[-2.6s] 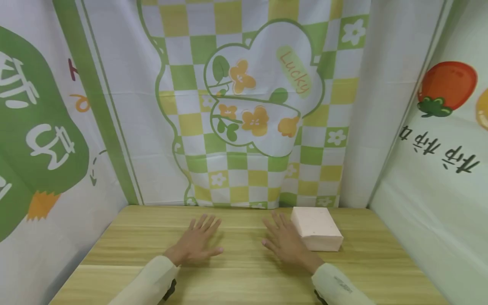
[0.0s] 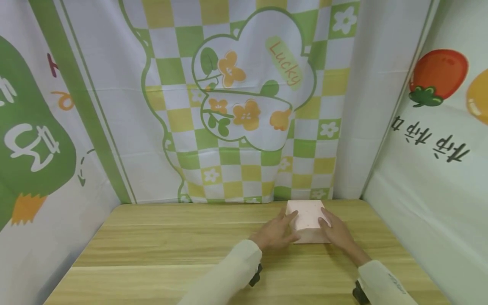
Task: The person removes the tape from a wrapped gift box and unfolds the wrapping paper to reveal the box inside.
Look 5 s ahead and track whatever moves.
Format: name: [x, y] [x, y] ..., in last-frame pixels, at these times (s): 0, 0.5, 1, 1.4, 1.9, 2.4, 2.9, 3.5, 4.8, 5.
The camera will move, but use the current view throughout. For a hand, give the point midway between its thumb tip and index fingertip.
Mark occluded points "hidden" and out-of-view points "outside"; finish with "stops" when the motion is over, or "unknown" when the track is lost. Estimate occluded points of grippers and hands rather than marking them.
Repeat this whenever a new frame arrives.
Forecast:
pink wrapped gift box: [308, 221] [308, 221] [307, 222] [307, 222] [301, 225] [291, 228] [280, 229] [266, 232] [244, 235] [244, 235]
left hand: [301, 222] [305, 225] [302, 224] [302, 224] [295, 227] [285, 229] [274, 231] [260, 234] [237, 238] [236, 238]
right hand: [323, 213] [322, 215] [322, 215] [322, 215] [315, 218] [305, 220] [294, 222] [280, 225] [258, 227] [258, 227]

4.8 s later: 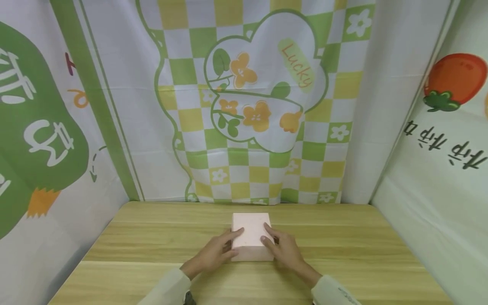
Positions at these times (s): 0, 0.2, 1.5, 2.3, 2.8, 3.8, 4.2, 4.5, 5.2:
left hand: [244, 239] [243, 238] [239, 227] stops

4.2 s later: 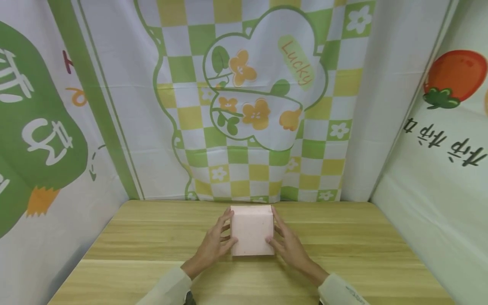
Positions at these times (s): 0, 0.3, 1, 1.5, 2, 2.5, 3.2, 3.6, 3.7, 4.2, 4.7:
left hand: [239, 224] [239, 222] [236, 223] [239, 224] [238, 216] [237, 217] [237, 218] [239, 221] [239, 224] [240, 231] [240, 237]

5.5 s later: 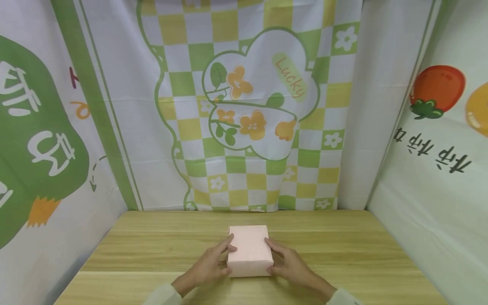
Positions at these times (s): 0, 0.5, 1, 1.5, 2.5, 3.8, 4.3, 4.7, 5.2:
left hand: [235, 250] [238, 252] [244, 257] [250, 245] stops
right hand: [268, 251] [268, 253] [267, 246] [266, 244] stops

